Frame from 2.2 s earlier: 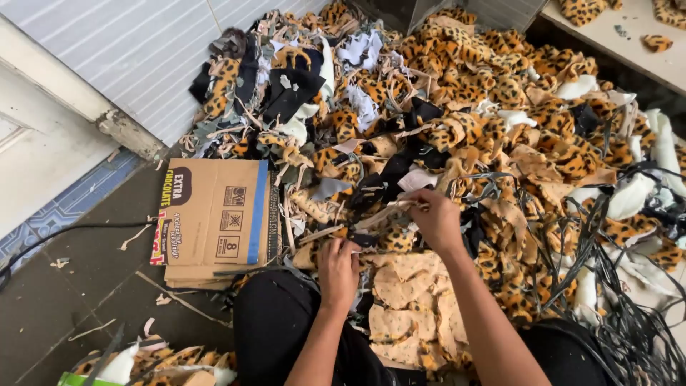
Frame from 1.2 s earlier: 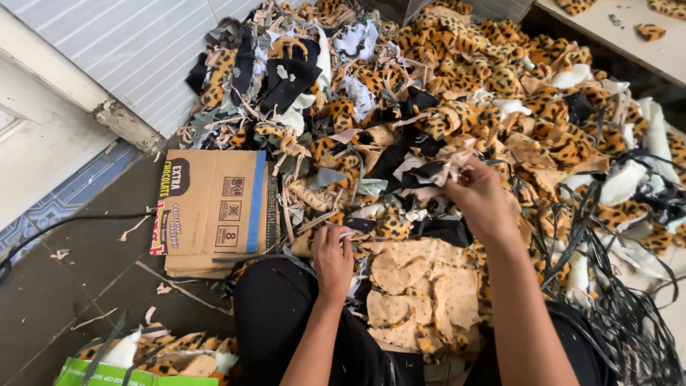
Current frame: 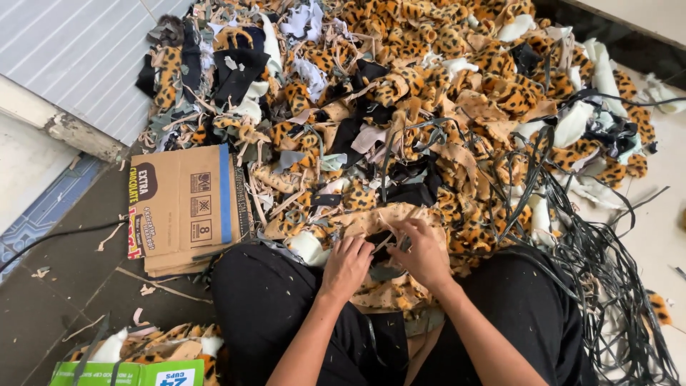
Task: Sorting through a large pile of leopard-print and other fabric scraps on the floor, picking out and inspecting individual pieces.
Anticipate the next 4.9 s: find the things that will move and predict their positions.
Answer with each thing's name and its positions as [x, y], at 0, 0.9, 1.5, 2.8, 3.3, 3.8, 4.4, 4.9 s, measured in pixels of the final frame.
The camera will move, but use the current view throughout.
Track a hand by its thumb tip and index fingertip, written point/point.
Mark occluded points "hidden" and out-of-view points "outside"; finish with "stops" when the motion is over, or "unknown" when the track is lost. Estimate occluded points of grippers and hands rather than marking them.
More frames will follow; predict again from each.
mint green fabric scrap: [333, 162] [333, 162] [320, 209] [395, 170] [431, 215] [417, 232] [420, 228] [424, 236]
pale pink fabric strips: hidden hidden hidden [293, 163] [396, 241] [393, 222] [383, 215] [389, 239]
left hand: [372, 257]/[369, 251] [344, 227]/[343, 218] [318, 226]/[300, 209] [292, 169]/[291, 165] [389, 223]/[390, 224] [392, 239]/[387, 232] [406, 259]/[406, 238] [405, 284]/[398, 280]
right hand: [394, 248]/[392, 224] [337, 177]/[330, 153] [313, 223]/[305, 196] [389, 165]/[390, 154] [428, 210]/[422, 207] [414, 240]/[411, 224] [432, 225]/[431, 214] [427, 247]/[426, 240]

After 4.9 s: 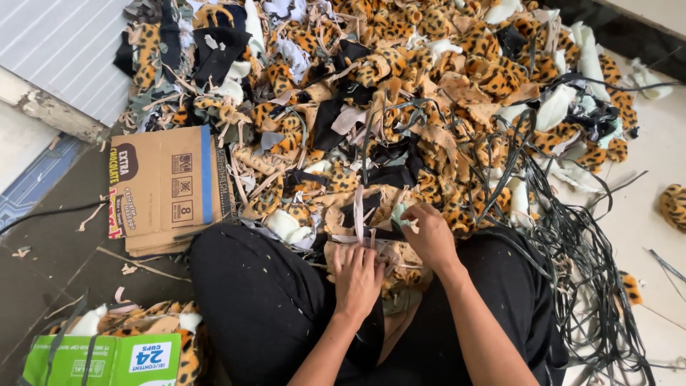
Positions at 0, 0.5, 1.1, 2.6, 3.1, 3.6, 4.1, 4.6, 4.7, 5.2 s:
pale pink fabric strips: [359, 214] [359, 214] [359, 214] [362, 233] [365, 216] stops
black fabric strip: hidden hidden hidden [375, 233] [373, 234] [373, 246] [366, 247] [350, 243] [351, 243] [344, 237]
left hand: [382, 263]/[375, 258] [380, 266]/[373, 260] [373, 244]/[358, 217] [365, 275]/[367, 257] [358, 268]/[360, 244] [359, 269]/[360, 240] [364, 255]/[358, 257] [352, 260]/[346, 245] [348, 259]/[345, 246] [364, 267]/[369, 244]
right hand: [405, 226]/[404, 220] [401, 245]/[402, 238] [385, 219]/[376, 203] [399, 258]/[391, 248] [395, 256]/[385, 245] [389, 257]/[388, 249] [371, 254]/[374, 245] [366, 258]/[363, 245] [371, 258]/[366, 247] [389, 246]/[377, 232]

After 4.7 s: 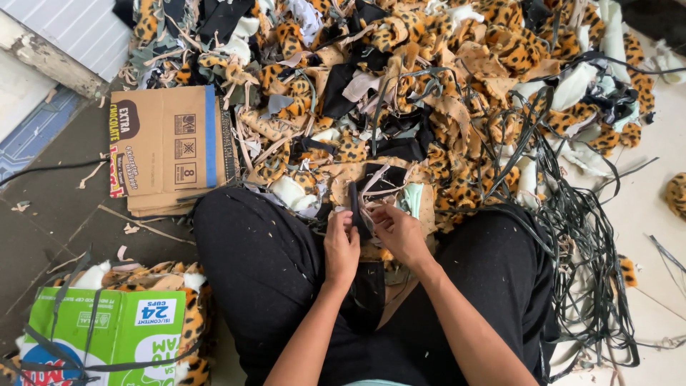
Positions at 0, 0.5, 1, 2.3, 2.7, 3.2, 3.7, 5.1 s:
long leopard-print strip: hidden hidden [352, 150] [351, 146] [351, 135] [358, 113] [347, 136] [377, 175]
left hand: [352, 228]/[349, 215] [368, 236]/[374, 214] [376, 223]/[369, 204] [357, 178]/[351, 171] [341, 176]/[335, 169] [358, 134]/[350, 133] [339, 131]/[330, 125] [362, 180]/[350, 182]
right hand: [376, 227]/[371, 216] [393, 217]/[382, 203] [404, 186]/[400, 167] [370, 156]/[355, 147] [363, 141]/[364, 134] [371, 121]/[365, 112] [365, 133]/[366, 119] [403, 176]/[400, 172]

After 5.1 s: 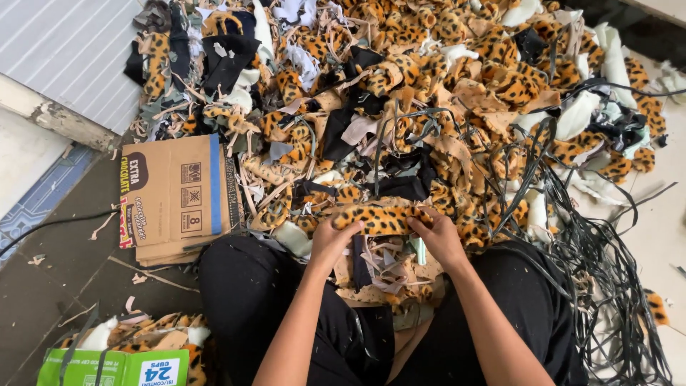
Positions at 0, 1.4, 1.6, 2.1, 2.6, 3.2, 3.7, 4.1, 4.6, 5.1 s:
white fleece scrap: [293, 239] [293, 239] [293, 239] [293, 239] [300, 241] [339, 270] [350, 261] [347, 255] [338, 258] [338, 258]
left hand: [367, 225]/[356, 225] [372, 235]/[371, 210] [383, 244]/[370, 213] [334, 245]/[313, 209] [312, 228]/[305, 220] [336, 242]/[324, 239] [342, 232]/[345, 217] [350, 227]/[342, 207] [337, 267]/[326, 250] [305, 252]/[297, 237]
right hand: [409, 219]/[405, 214] [395, 222]/[392, 203] [385, 232]/[384, 205] [379, 232]/[379, 203] [362, 249]/[360, 226] [359, 292]/[360, 291] [359, 283]/[362, 289] [356, 282]/[357, 296] [354, 290]/[355, 302] [355, 291]/[361, 306]

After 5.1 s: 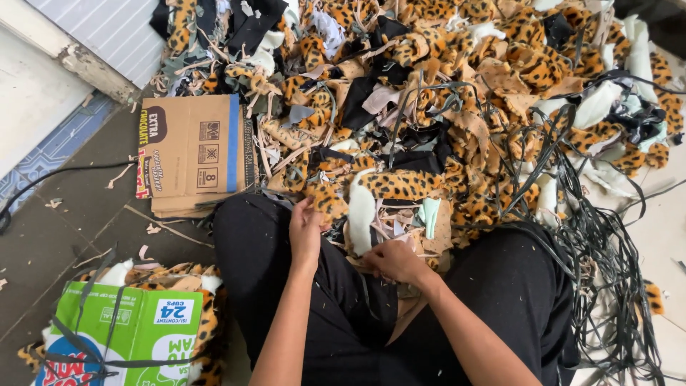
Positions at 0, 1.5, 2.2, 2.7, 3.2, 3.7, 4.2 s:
short leopard-print scrap: [327, 203] [388, 226] [388, 203] [385, 207] [389, 202] stops
tapered leopard-print scrap: hidden [318, 197] [318, 197] [318, 197] [318, 197] [335, 187] [385, 229]
left hand: [321, 213]/[313, 199] [377, 234]/[373, 224] [365, 210]/[361, 204] [376, 225]/[377, 206] [295, 198]/[289, 185] [350, 209]/[352, 201] [376, 208]/[373, 211]
right hand: [365, 256]/[370, 271] [380, 236]/[382, 227] [405, 209]/[413, 197] [392, 219]/[383, 203] [340, 214]/[328, 199] [348, 192]/[345, 196] [390, 237]/[382, 227]

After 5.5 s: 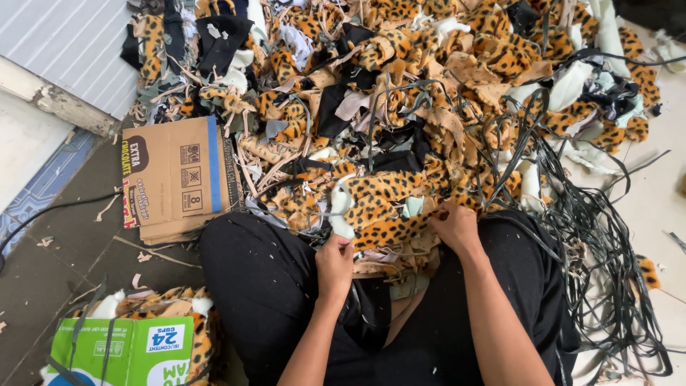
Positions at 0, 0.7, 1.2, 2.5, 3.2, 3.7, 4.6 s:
tapered leopard-print scrap: [388, 231] [375, 232] [364, 237] [360, 231] [360, 231] hidden hidden
wide leopard-print scrap: hidden hidden hidden [346, 168] [336, 194] [363, 233] [374, 256]
left hand: [350, 246]/[349, 244] [355, 251]/[360, 244] [329, 242]/[323, 222] [307, 221]/[310, 220] [362, 203]/[347, 178] [373, 234]/[360, 220] [353, 247]/[359, 244]
right hand: [434, 220]/[435, 214] [394, 236]/[395, 223] [393, 233]/[391, 223] [344, 177]/[345, 169] [346, 196]/[334, 193] [380, 234]/[388, 242] [385, 251]/[389, 223]

